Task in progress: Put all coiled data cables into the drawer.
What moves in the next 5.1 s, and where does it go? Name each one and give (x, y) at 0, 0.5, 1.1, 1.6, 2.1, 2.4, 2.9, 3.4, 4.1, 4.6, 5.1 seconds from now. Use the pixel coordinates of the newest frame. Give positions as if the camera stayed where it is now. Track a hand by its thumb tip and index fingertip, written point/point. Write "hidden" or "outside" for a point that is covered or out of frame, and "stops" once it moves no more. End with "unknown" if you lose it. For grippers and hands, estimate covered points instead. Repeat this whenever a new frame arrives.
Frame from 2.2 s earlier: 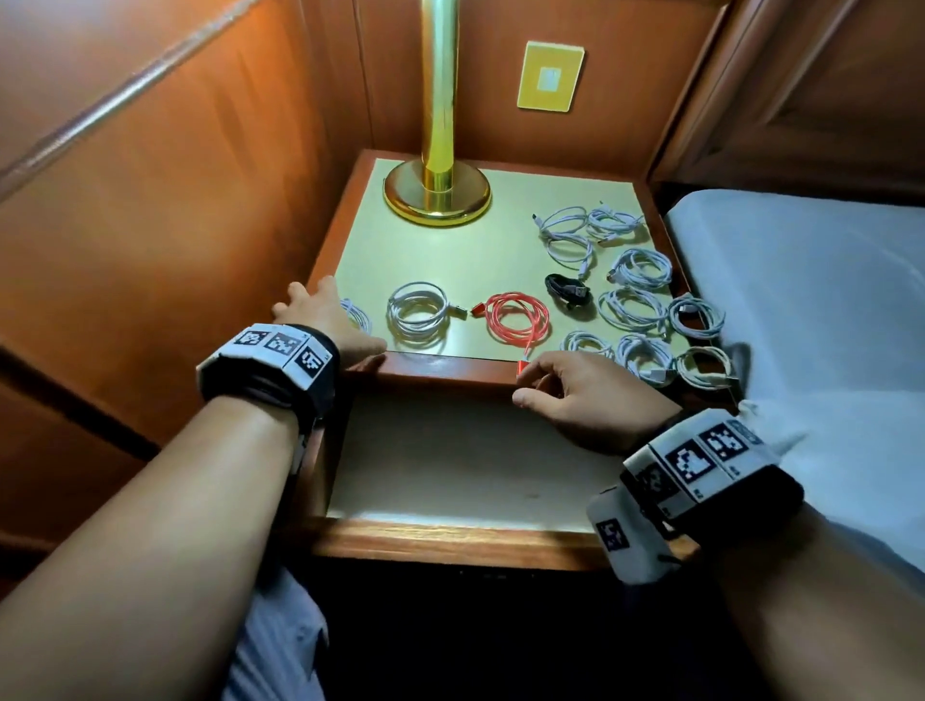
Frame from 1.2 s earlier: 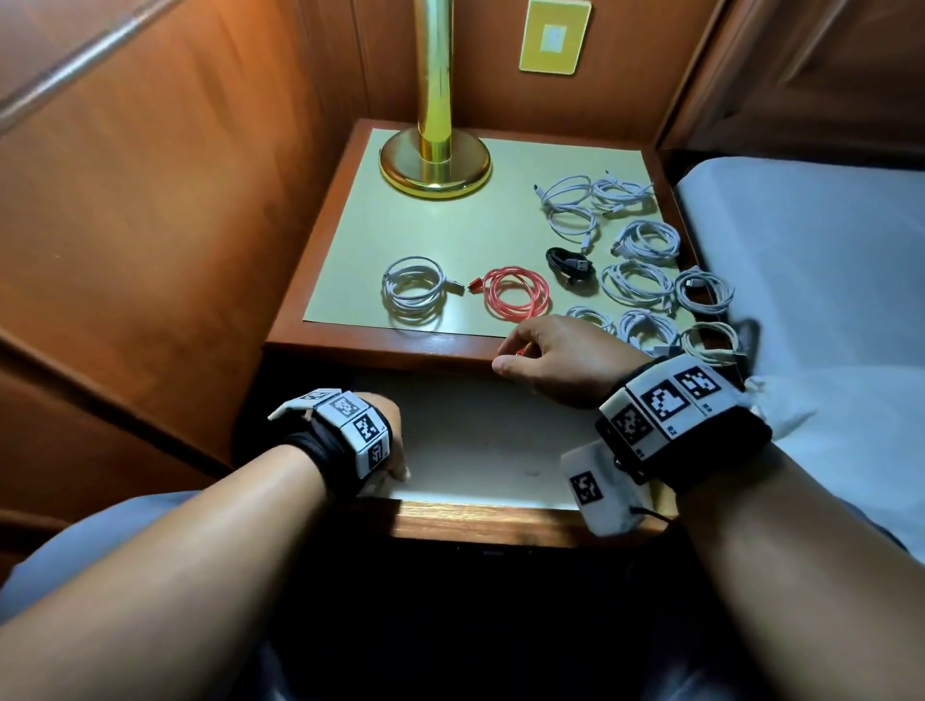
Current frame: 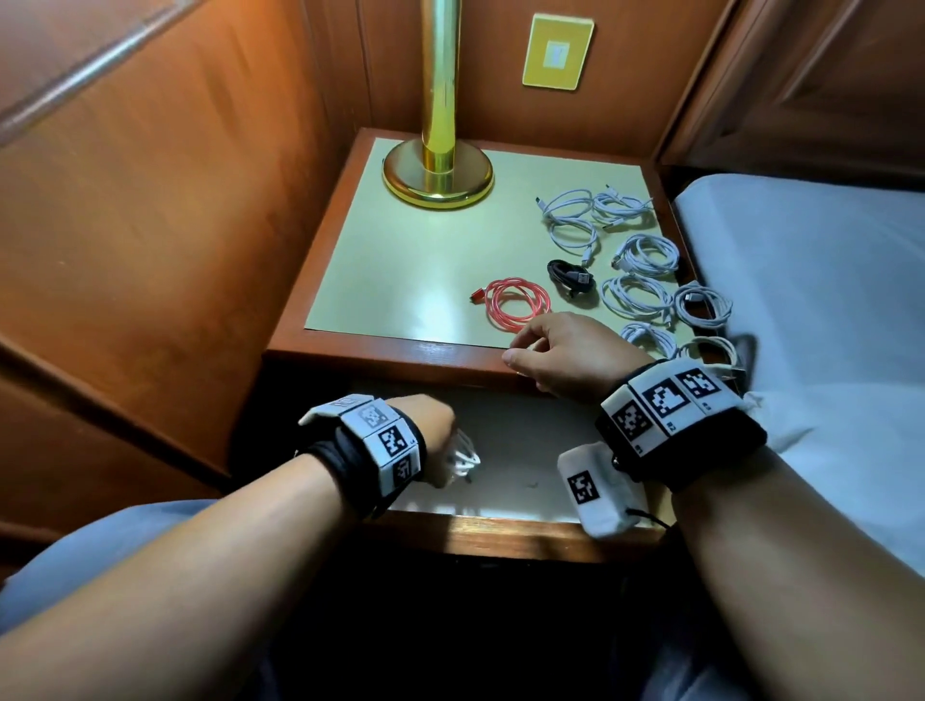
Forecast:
white coiled cable: (458, 457) (419, 486) stops
red coiled cable: (516, 304) (518, 303) (489, 338) (499, 437) (528, 489) stops
white coiled cable: (589, 338) (589, 338) (589, 338) (589, 338) (582, 338) (549, 362) (507, 452) (508, 436) stops
white coiled cable: (647, 344) (647, 344) (647, 344) (647, 344) (647, 344) (647, 344) (647, 344) (635, 344) (612, 468) (594, 497) (594, 497)
off-white coiled cable: (710, 354) (710, 354) (710, 354) (710, 354) (710, 354) (710, 354) (710, 354) (710, 354) (710, 354) (685, 359) (652, 367)
left hand: (442, 487)/(426, 462) (438, 406)/(414, 407) (437, 367)/(413, 363) (439, 381)/(416, 356) (439, 392)/(425, 358) (436, 391)/(424, 356) (434, 392)/(422, 357) (434, 393)/(422, 355) (451, 375)/(427, 358) (473, 360)/(445, 359) (601, 303)/(571, 265)
right hand: (501, 355)/(507, 356) (487, 377)/(496, 333) (487, 401)/(473, 316) (504, 484)/(496, 431) (546, 362)/(560, 326) (550, 388)/(548, 364) (527, 473)/(506, 446) (613, 384)/(618, 350) (619, 476)/(607, 459) (680, 381)/(698, 356) (668, 391)/(683, 369)

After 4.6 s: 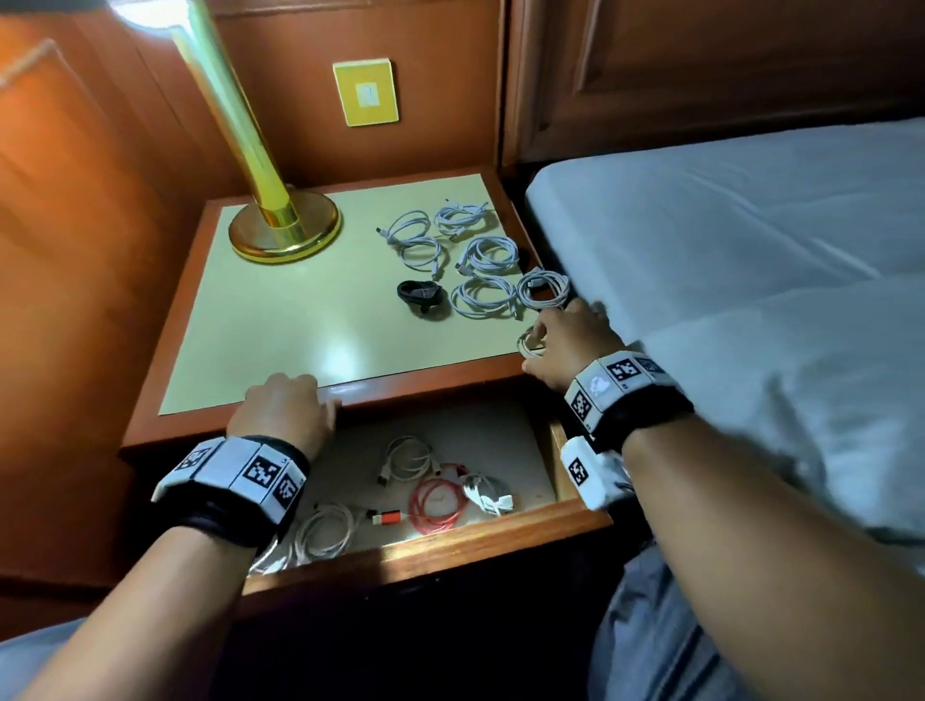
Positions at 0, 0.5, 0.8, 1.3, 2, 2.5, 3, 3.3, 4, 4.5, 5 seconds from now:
off-white coiled cable: (538, 341) (519, 355) (505, 364) (503, 464) stops
black coiled cable: (421, 293) (427, 293) (415, 333) (381, 517) stops
white coiled cable: (484, 296) (484, 296) (484, 296) (484, 296) (417, 390) (371, 507) stops
white coiled cable: (543, 289) (543, 289) (543, 289) (541, 285) (512, 348) (462, 503) stops
white coiled cable: (488, 256) (488, 256) (488, 256) (488, 256) (488, 256) (488, 256) (488, 256) (482, 255) (502, 348) (409, 468) (415, 472)
loosely coiled white cable: (413, 241) (413, 241) (413, 241) (413, 241) (413, 241) (413, 241) (413, 241) (420, 241) (385, 371) (284, 490) (285, 484)
left hand: (333, 398)/(308, 404) (451, 310)/(420, 282) (438, 354)/(411, 335) (448, 378)/(426, 359) (415, 434)/(399, 424) (382, 437)/(368, 421) (427, 313)/(374, 234) (442, 289)/(412, 224) (377, 404)/(355, 395) (298, 518)/(262, 495) (322, 414)/(288, 356)
right hand: (525, 365)/(540, 336) (520, 376)/(530, 352) (497, 395)/(515, 364) (507, 319)/(526, 313) (507, 378)/(518, 362) (453, 362)/(460, 325) (485, 288)/(508, 217) (465, 277)/(491, 222) (480, 393)/(496, 332) (393, 494)/(414, 415) (448, 298)/(489, 243)

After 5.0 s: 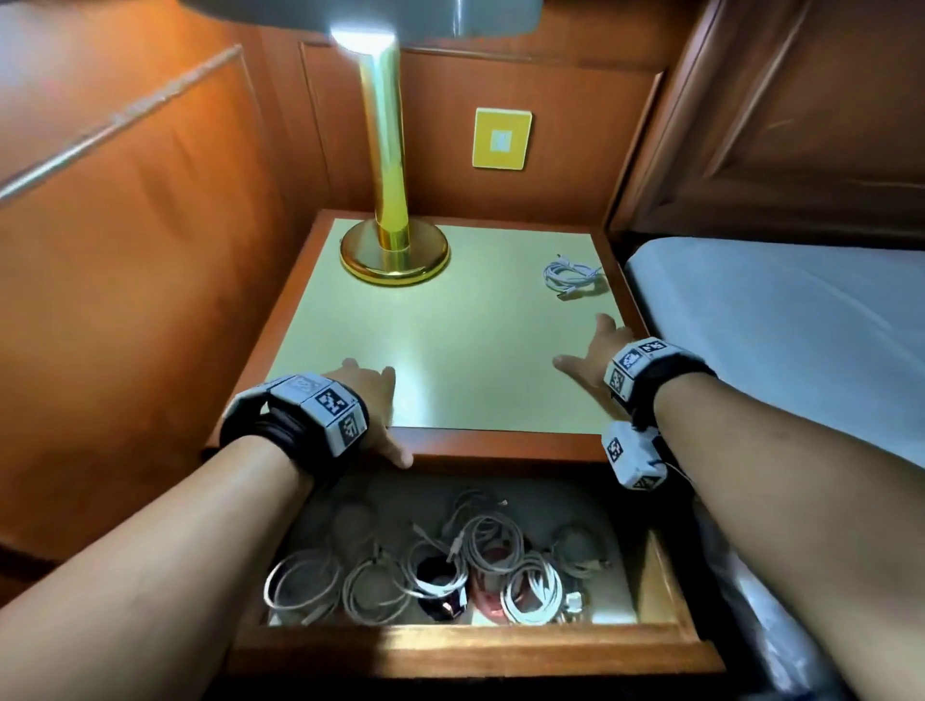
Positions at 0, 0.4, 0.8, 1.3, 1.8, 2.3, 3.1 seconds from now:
white coiled cable: (571, 276) (563, 274) (555, 403) outside outside hidden hidden
wooden drawer: (462, 575) (462, 575) (462, 575) (450, 559) (451, 521) (450, 480) (455, 483)
left hand: (414, 459)/(383, 386) (403, 462)/(387, 365) (400, 470)/(388, 413) (407, 693)/(398, 557) (373, 575)/(356, 451) (349, 469)/(358, 387) (361, 461)/(391, 396)
right hand: (552, 359)/(601, 310) (540, 308)/(574, 275) (538, 433)/(553, 426) (525, 642)/(553, 625) (549, 613)/(551, 587) (513, 513)/(519, 497) (553, 488)/(538, 391)

